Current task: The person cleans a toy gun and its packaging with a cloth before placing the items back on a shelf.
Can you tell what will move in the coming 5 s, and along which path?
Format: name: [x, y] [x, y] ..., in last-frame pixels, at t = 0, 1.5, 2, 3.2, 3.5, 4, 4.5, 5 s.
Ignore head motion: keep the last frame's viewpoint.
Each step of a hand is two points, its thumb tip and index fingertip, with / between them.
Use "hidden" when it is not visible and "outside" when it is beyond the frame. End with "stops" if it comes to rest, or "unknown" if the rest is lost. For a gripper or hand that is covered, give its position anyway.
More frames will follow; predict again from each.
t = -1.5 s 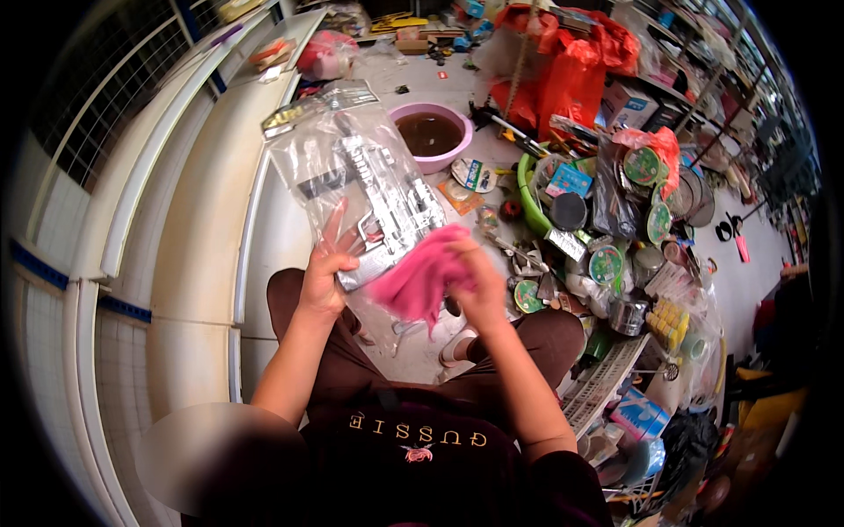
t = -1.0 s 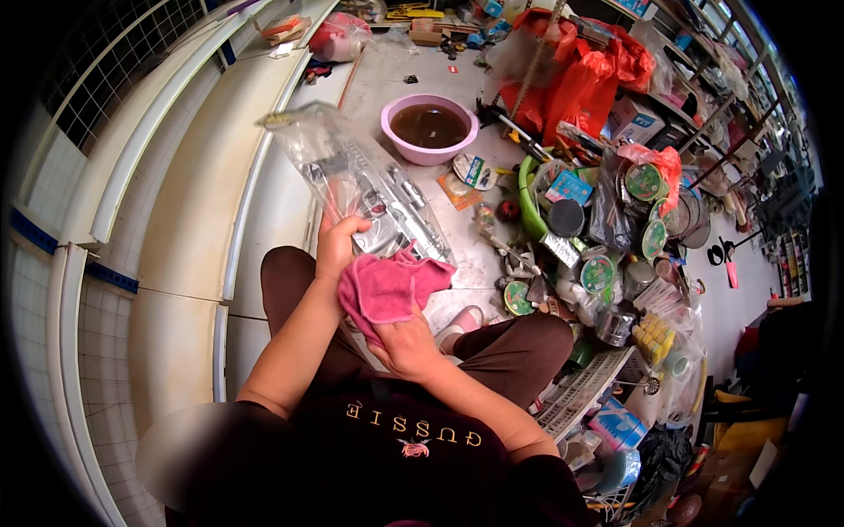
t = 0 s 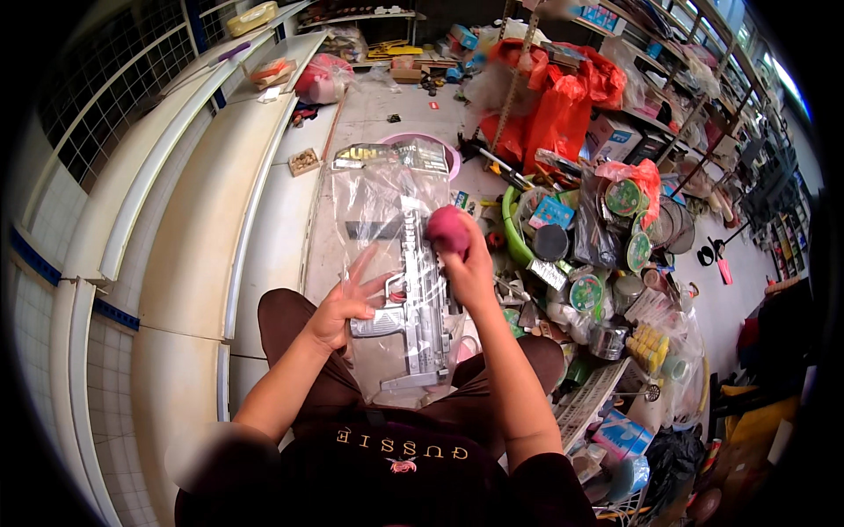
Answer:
toy gun in clear plastic bag: [397, 274] [417, 303] [419, 280] [416, 273] [415, 272] [405, 275] [388, 307] [388, 302]
pink cloth: [447, 231] [437, 219] [423, 266] [464, 286] [473, 268] [456, 275] [445, 300] [438, 299]
left hand: [367, 317]/[375, 249] [383, 339]/[418, 282] [385, 317]/[405, 269] [401, 243]/[352, 187] [365, 177]/[339, 127] [383, 258]/[394, 240] [366, 315]/[386, 271] [384, 275]/[398, 256]
right hand: [441, 249]/[452, 219] [449, 237]/[435, 213] [421, 296]/[406, 279] [431, 303]/[450, 275] [453, 299]/[461, 257] [433, 306]/[444, 264] [426, 338]/[423, 290] [419, 333]/[414, 292]

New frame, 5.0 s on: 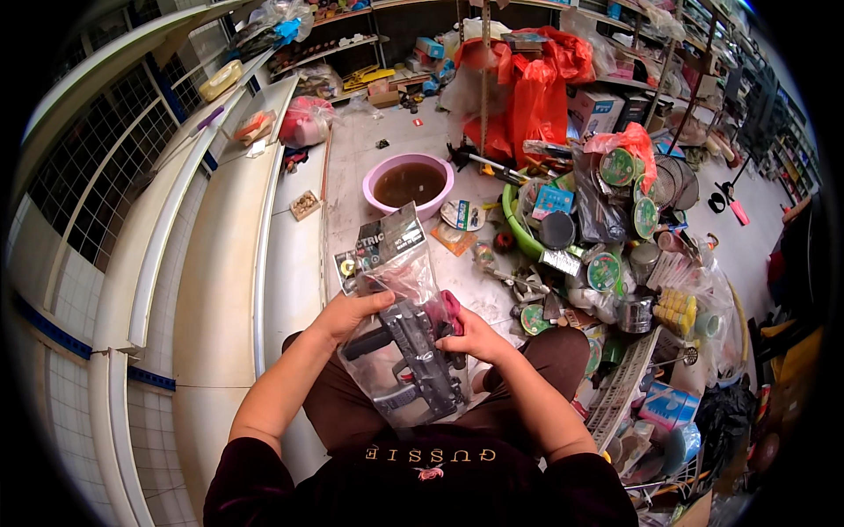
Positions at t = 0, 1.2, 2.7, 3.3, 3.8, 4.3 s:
toy gun in clear plastic bag: [402, 323] [416, 365] [389, 312] [395, 317] [425, 286] [408, 300]
pink cloth: [451, 311] [384, 265] [435, 324] [466, 304] [487, 313] [423, 322]
left hand: [391, 299]/[403, 278] [400, 295]/[396, 256] [390, 310]/[407, 263] [376, 266]/[399, 243] [381, 301]/[400, 280] [321, 298]/[334, 277]
right hand: [438, 347]/[427, 309] [362, 305]/[360, 268] [455, 333]/[440, 295] [458, 330]/[451, 311] [459, 320]/[461, 306] [459, 297]/[441, 289]

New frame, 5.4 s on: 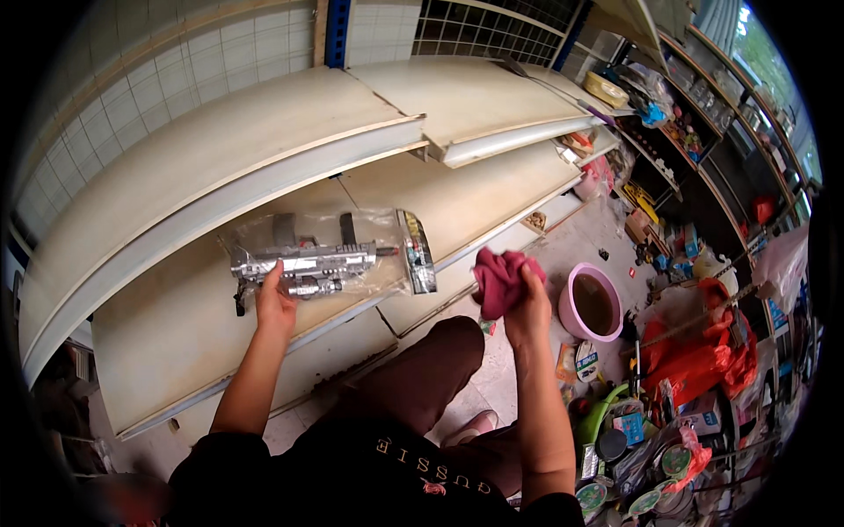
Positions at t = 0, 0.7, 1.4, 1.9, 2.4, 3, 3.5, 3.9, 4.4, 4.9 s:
toy gun in clear plastic bag: [332, 260] [341, 277] [337, 270] [333, 267] [333, 259] [354, 254] [340, 255] stops
pink cloth: [502, 282] [417, 230] [452, 219] [418, 260] [420, 240] [416, 229] [390, 235] [381, 245] [281, 289] [281, 299]
left hand: [280, 264]/[283, 262] [278, 291]/[275, 285] [281, 291]/[278, 285] [276, 287]/[280, 287] [287, 281]/[292, 278] [280, 296]/[277, 298] [303, 320]/[298, 319] [275, 291]/[264, 290] [290, 303]/[267, 266] [266, 282]/[275, 268]
right hand: [522, 266]/[505, 257] [442, 239]/[432, 225] [438, 241]/[435, 225] [442, 255]/[436, 250] [427, 259]/[424, 247] [408, 239]/[407, 227] [390, 244]/[381, 223] [374, 258]/[363, 239] [297, 292]/[287, 253] [326, 289]/[322, 260]

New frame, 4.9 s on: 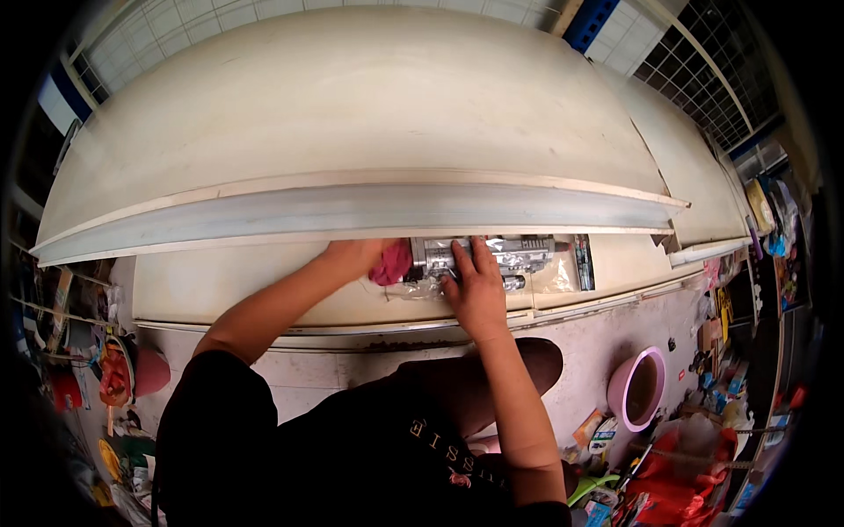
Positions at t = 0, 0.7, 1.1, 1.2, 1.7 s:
pink cloth: [392, 262] [344, 227] [324, 248] [331, 251] [364, 255]
left hand: [383, 237]/[399, 226] [354, 179]/[356, 172] [294, 197]/[319, 201] [295, 202]/[325, 205] [352, 253]/[365, 226]
right hand: [448, 277]/[459, 244] [446, 285]/[458, 243] [467, 283]/[464, 238] [474, 274]/[467, 235] [525, 265]/[511, 234]

